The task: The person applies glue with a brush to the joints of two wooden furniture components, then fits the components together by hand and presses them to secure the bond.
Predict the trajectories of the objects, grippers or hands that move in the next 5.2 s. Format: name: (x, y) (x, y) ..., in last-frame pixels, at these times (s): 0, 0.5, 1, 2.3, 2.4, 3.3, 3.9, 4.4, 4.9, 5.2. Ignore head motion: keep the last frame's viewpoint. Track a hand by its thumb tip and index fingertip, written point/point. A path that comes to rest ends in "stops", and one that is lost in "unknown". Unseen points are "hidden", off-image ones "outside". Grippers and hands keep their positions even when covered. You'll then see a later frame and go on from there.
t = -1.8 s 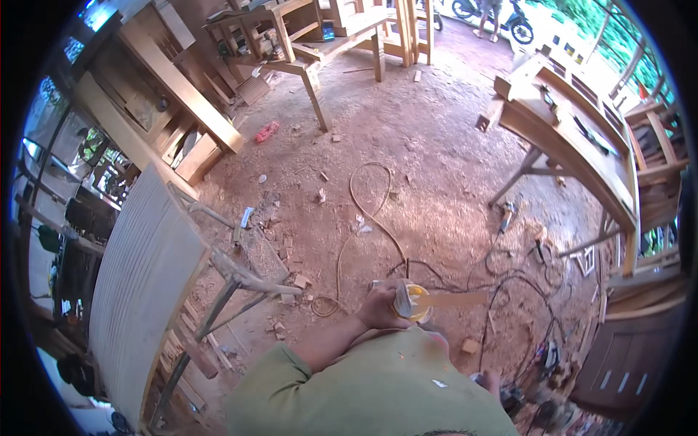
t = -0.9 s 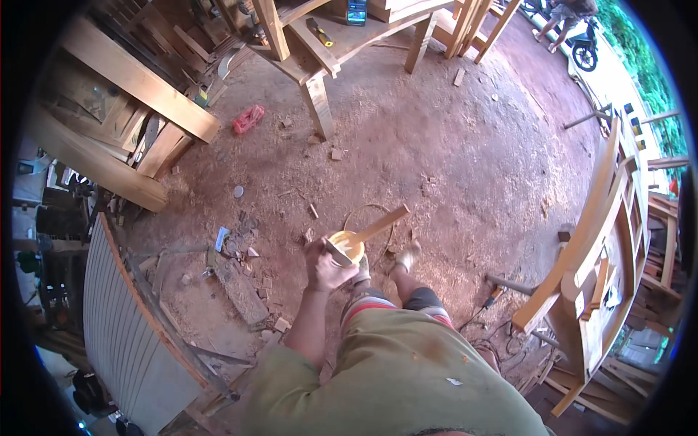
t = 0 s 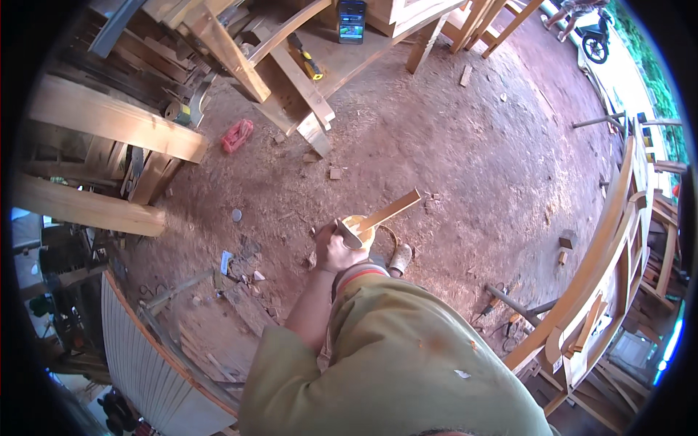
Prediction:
yellow glue pot: (357, 233) (367, 182) (470, 171) (557, 400) (561, 398) (599, 341) stops
flat wooden glue stick: (388, 211) (396, 137) (531, 154) (554, 416) (558, 415) (599, 348) (601, 345) (601, 339) stops
hand saw: (603, 324) (603, 324) (603, 324) (603, 324) (603, 324) (605, 294) (604, 287) stops
left hand: (365, 246)/(356, 228) (368, 178)/(360, 164) (476, 169)/(474, 139) (552, 404)/(564, 398) (557, 397)/(568, 389) (597, 306)/(597, 294) (568, 365)/(569, 365) (567, 353)/(568, 351) (564, 349)/(564, 347) (576, 346)/(576, 339)
right hand: (468, 333)/(465, 331) (419, 353)/(409, 349) (382, 370)/(375, 357) (556, 406)/(560, 397) (558, 402)/(565, 396) (594, 342)/(601, 336) (583, 352)/(587, 347) (608, 352)/(611, 349) (605, 357)/(604, 355) (602, 358)/(602, 355)

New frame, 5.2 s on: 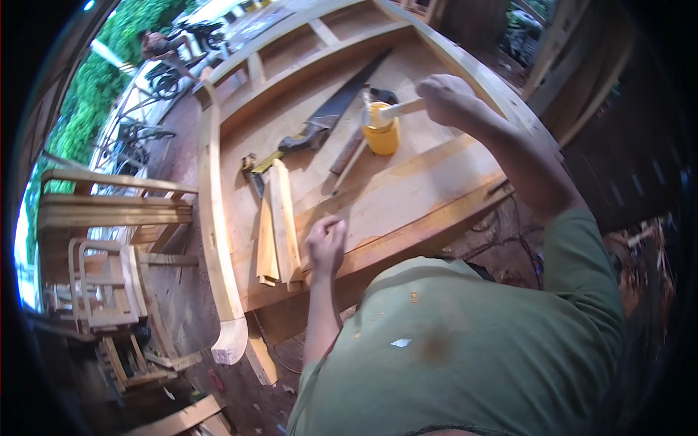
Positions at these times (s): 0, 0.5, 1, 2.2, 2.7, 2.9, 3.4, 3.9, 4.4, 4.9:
flat wooden glue stick: (404, 108) (400, 112) (405, 117) (432, 103) (425, 102) (433, 113) (433, 149) (337, 188) (346, 211) (348, 210)
wooden rail with tenons: (285, 223) (285, 223) (285, 223) (282, 215) (285, 215) (286, 211) (255, 194) (230, 205) (217, 225) (208, 231)
left hand: (345, 222)/(338, 218) (405, 135)/(378, 120) (399, 133)/(377, 124) (288, 252)/(272, 247) (306, 252)/(283, 253) (304, 254)/(289, 254) (267, 232)/(271, 211) (229, 198)/(236, 185) (212, 219)/(216, 206) (214, 223)/(212, 209)
right hand: (434, 102)/(431, 100) (428, 108)/(426, 109) (436, 121)/(434, 123) (448, 109)/(439, 98) (449, 110)/(436, 99) (447, 129)/(445, 123) (430, 180)/(422, 169) (357, 220)/(338, 189) (375, 228)/(353, 209) (380, 223)/(357, 213)

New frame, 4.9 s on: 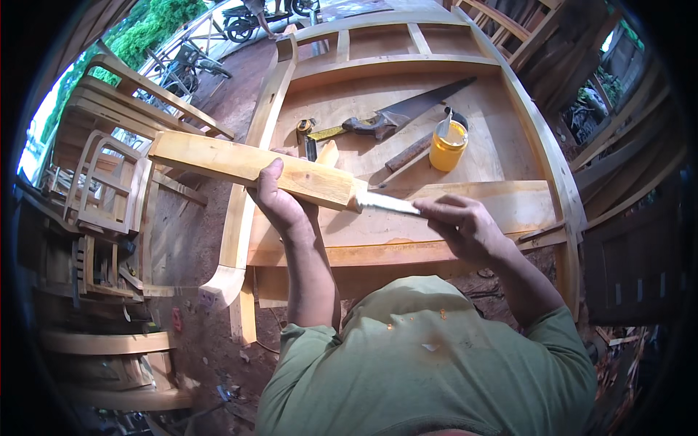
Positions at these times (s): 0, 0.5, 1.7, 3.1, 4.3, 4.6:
flat wooden glue stick: (398, 205) (395, 198) (400, 202) (381, 222) (370, 165) (372, 163)
wooden rail with tenons: (256, 170) (256, 171) (243, 167) (248, 190) (328, 227) (331, 226)
left hand: (275, 163)/(276, 150) (276, 163)/(274, 151) (201, 165)/(232, 137) (216, 194)/(239, 172) (332, 275)/(313, 273) (335, 274)/(317, 273)
right hand: (433, 225)/(418, 208) (430, 217)/(417, 200) (421, 227)/(406, 208) (413, 242)/(401, 225) (408, 178)/(391, 160) (409, 173)/(393, 155)

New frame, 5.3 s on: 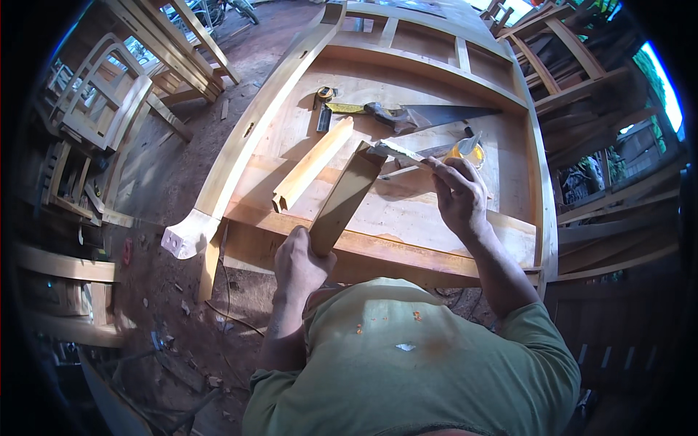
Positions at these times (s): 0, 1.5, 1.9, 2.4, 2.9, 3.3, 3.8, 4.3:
flat wooden glue stick: (410, 157) (418, 165) (410, 152) (421, 163) (351, 170) (344, 145) (361, 158) (382, 153)
wooden rail with tenons: (345, 201) (346, 197) (347, 196) (311, 197) (298, 231) (311, 232) (310, 235) (309, 229)
left hand: (326, 250)/(311, 245) (328, 248)/(311, 240) (330, 247)/(313, 239) (308, 246)/(301, 224) (298, 270)/(312, 245) (310, 272)/(321, 251) (302, 273)/(322, 252) (300, 271)/(321, 249)
right hand: (440, 173)/(435, 160) (441, 188)/(435, 170) (429, 181)/(424, 162) (427, 176)/(420, 161) (374, 194)/(368, 171) (367, 175)/(365, 152) (390, 176)/(386, 153) (405, 174)/(399, 152)

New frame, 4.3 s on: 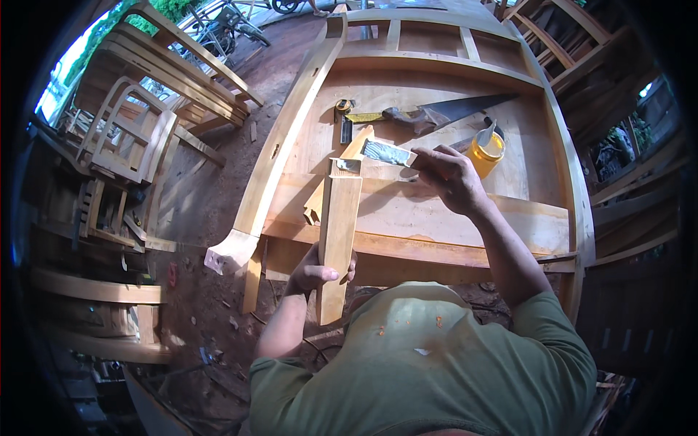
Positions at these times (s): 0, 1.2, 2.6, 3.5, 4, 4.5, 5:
flat wooden glue stick: (397, 157) (370, 175) (444, 214) (470, 202) stops
wooden rail with tenons: (338, 238) (345, 240) (315, 309) (274, 307) (227, 333) (214, 348) (315, 323)
left hand: (332, 277)/(352, 255) (337, 278)/(356, 258) (329, 328)/(322, 317) (298, 295)/(290, 294) (179, 330)/(188, 318) (181, 344)/(180, 329) (315, 317)/(323, 314)
right hand: (421, 175)/(412, 154) (403, 184)/(392, 165) (439, 229)/(437, 213) (459, 213)/(465, 200) stops

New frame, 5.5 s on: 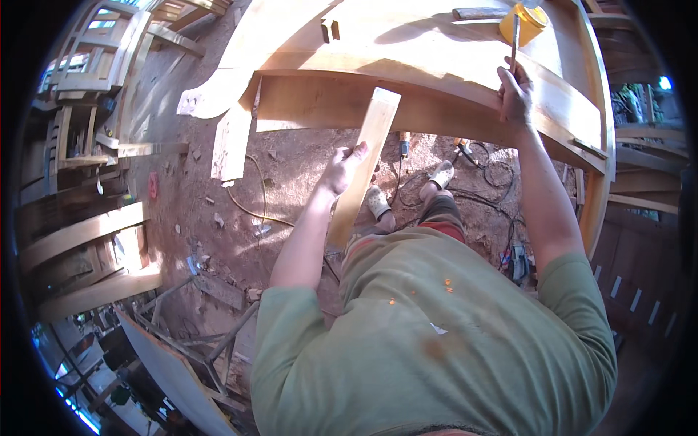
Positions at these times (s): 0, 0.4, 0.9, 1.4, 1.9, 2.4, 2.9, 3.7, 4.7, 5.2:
flat wooden glue stick: (511, 60) (510, 58) (511, 58) (510, 60) (511, 60) (511, 60) (508, 59) (581, 182) outside (533, 7)
wooden rail with tenons: (361, 169) (365, 168) (366, 163) (366, 165) (379, 162) (376, 162) (377, 156) stops
wooden rail with tenons: (344, 17) (344, 17) (344, 17) (344, 17) (344, 17) (344, 17) (344, 17) outside (349, 263) (325, 243)
left hand: (363, 143)/(372, 155) (367, 142)/(375, 154) (366, 134)/(377, 144) (367, 132)/(374, 140) (376, 124)/(387, 144) (374, 116)/(384, 133) (324, 73)/(323, 79) (389, 15)/(382, 16) (363, 249)/(312, 234) (339, 233)/(299, 223)
right hand: (499, 68)/(502, 60) (497, 67)/(501, 59) (498, 68)/(501, 59) (498, 66)/(501, 58) (497, 68)/(501, 59) (497, 67)/(501, 58) (497, 67)/(499, 60) (568, 212)/(573, 200) (548, 16)/(540, 10) (543, 24)/(540, 20)

